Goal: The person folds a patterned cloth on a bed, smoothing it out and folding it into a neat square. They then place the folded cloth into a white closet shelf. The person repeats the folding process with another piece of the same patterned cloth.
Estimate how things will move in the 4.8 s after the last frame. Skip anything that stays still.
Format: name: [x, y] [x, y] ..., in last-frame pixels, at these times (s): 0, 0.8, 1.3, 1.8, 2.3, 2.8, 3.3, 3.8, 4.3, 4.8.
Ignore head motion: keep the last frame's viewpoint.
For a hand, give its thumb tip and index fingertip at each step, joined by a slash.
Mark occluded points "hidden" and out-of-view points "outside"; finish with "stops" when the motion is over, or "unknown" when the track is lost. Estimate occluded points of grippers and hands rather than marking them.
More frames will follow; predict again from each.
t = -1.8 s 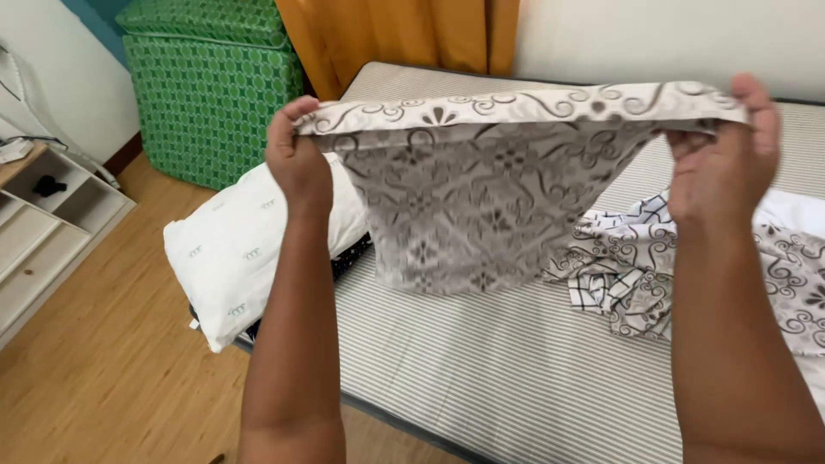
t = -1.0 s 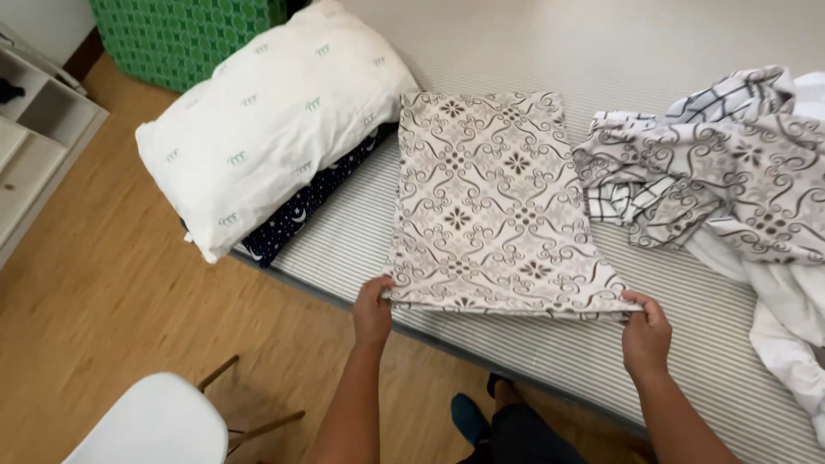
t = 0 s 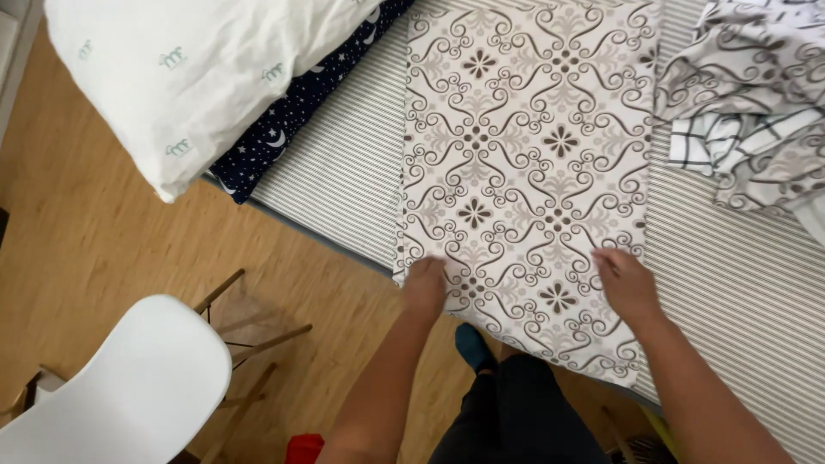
left hand: [438, 274]/[442, 262] [470, 196]/[458, 174] [528, 173]/[528, 145] [478, 92]/[466, 72] [653, 115]/[657, 86] [674, 30]/[694, 5] [588, 34]/[586, 9] [583, 65]/[571, 38] [447, 51]/[428, 39] [524, 156]/[513, 134]
right hand: [599, 263]/[596, 254] [599, 207]/[608, 184] [590, 158]/[585, 134] [643, 101]/[656, 79] [631, 106]/[645, 85] [638, 95]/[651, 74] [638, 99]/[652, 80] [643, 106]/[659, 77] [658, 94]/[673, 74] [588, 137]/[601, 117]

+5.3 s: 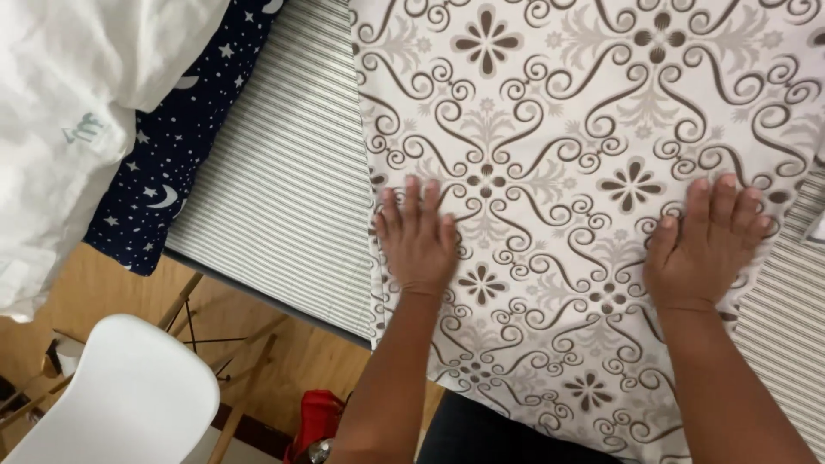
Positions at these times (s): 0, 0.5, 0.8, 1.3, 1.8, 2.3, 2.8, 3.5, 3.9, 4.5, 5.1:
white cloth with brown scroll pattern: [567, 187] [567, 187] [567, 187] [567, 187] [567, 187] [567, 187] [533, 186] [546, 146] [551, 149] [559, 153] [560, 158]
left hand: [450, 215]/[434, 181] [485, 265]/[465, 232] [459, 301]/[447, 271] [432, 322]/[420, 292] [474, 371]/[476, 345] [391, 358]/[354, 342] [388, 425]/[390, 415] [374, 324]/[347, 294] [411, 329]/[392, 302] [416, 242]/[405, 208] [380, 247]/[375, 244]
right hand: [665, 218]/[693, 178] [513, 265]/[517, 232] [558, 314]/[569, 284] [599, 343]/[612, 317] [518, 368]/[521, 344] [624, 396]/[671, 390] [627, 458]/[638, 441] [695, 363]/[742, 343] [672, 356]/[670, 337] [704, 250]/[725, 238] [723, 248]/[752, 223]

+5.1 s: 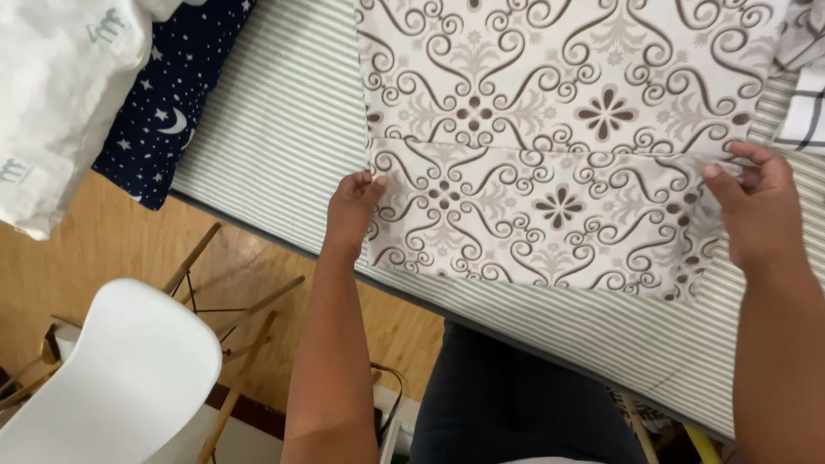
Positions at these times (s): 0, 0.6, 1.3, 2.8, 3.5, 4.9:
white cloth with brown scroll pattern: [554, 122] [547, 133] [544, 126] [544, 126] [544, 126] [557, 96]
left hand: [383, 181]/[377, 182] [369, 232]/[369, 243] [435, 241]/[425, 217] [434, 196]/[406, 167] [434, 144]/[417, 111] outside
right hand: [707, 173]/[733, 150] [683, 242]/[683, 249] [638, 232]/[663, 211] [641, 207]/[668, 174] [663, 135]/[653, 105] outside

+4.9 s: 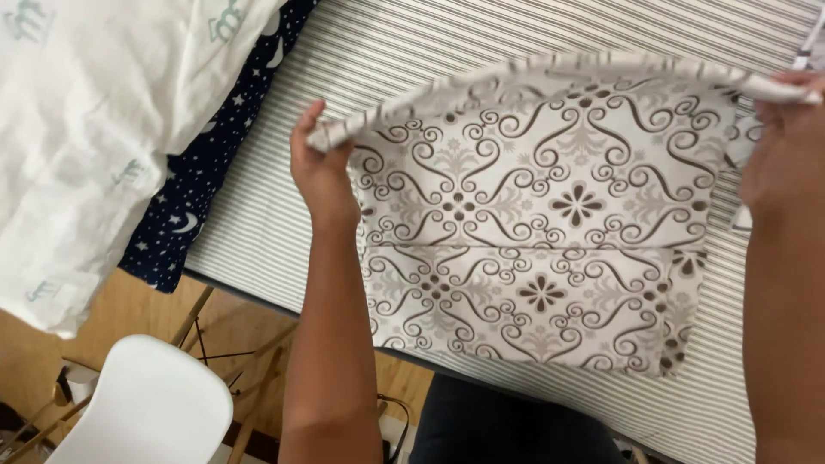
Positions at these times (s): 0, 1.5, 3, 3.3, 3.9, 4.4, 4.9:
white cloth with brown scroll pattern: [535, 206] [521, 259] [534, 244] [527, 245] stops
left hand: [350, 138]/[323, 106] [331, 257]/[325, 243] [370, 251]/[361, 227] [501, 217]/[490, 181] [398, 180]/[370, 156] [385, 198]/[364, 172] [434, 309]/[420, 281]
right hand: [814, 89]/[821, 87] [789, 204]/[752, 201] [671, 245]/[669, 236] [489, 207]/[480, 188] [645, 184]/[669, 145] [663, 197]/[685, 162] [597, 306]/[607, 278]

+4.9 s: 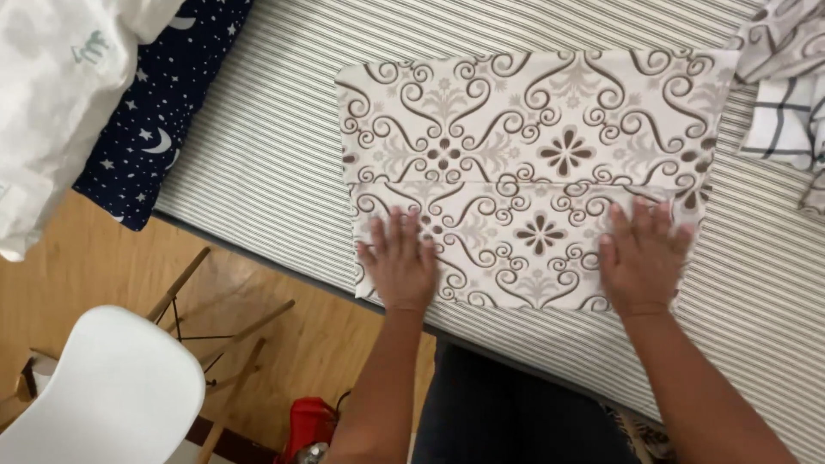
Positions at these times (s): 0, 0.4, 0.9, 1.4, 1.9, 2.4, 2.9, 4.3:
white cloth with brown scroll pattern: [528, 183] [528, 183] [518, 188] [504, 239] [511, 204] [510, 203] [512, 204] [513, 190]
left hand: [432, 243]/[417, 214] [378, 289]/[364, 263] [372, 307]/[380, 292] [344, 331]/[340, 320] [349, 225]/[349, 221] [353, 181]/[337, 178] [351, 180]/[340, 178] [403, 167]/[376, 140]
right hand: [604, 239]/[616, 209] [644, 283]/[657, 256] [635, 321]/[622, 297] [665, 357]/[664, 348] [653, 230]/[656, 220] [666, 171]/[659, 176] [674, 176]/[674, 168] [617, 164]/[642, 129]

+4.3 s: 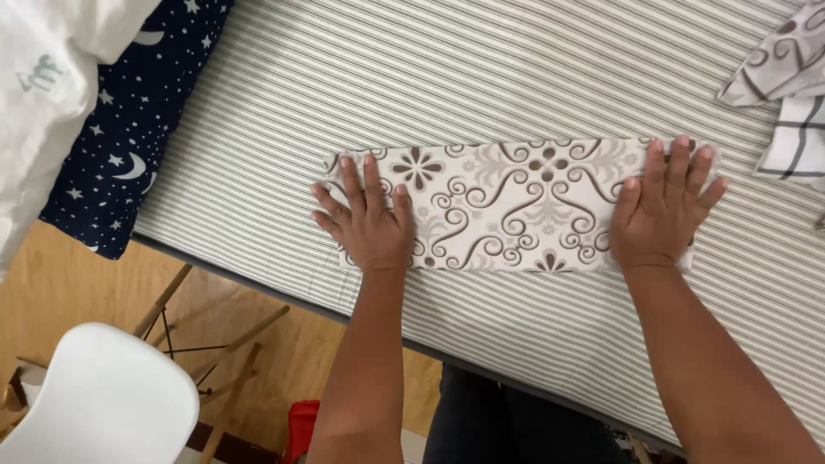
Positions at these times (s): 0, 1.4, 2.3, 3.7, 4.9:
white cloth with brown scroll pattern: [518, 206] [537, 188] [591, 190] [555, 183] [546, 188]
left hand: [400, 187]/[370, 157] [371, 227]/[345, 201] [525, 204]/[533, 163] [628, 141]/[577, 99] [544, 198]/[534, 160]
right hand: [633, 180]/[659, 141] [430, 234]/[434, 198] [513, 233]/[524, 203] [597, 259]/[603, 226] [586, 200]/[574, 174]

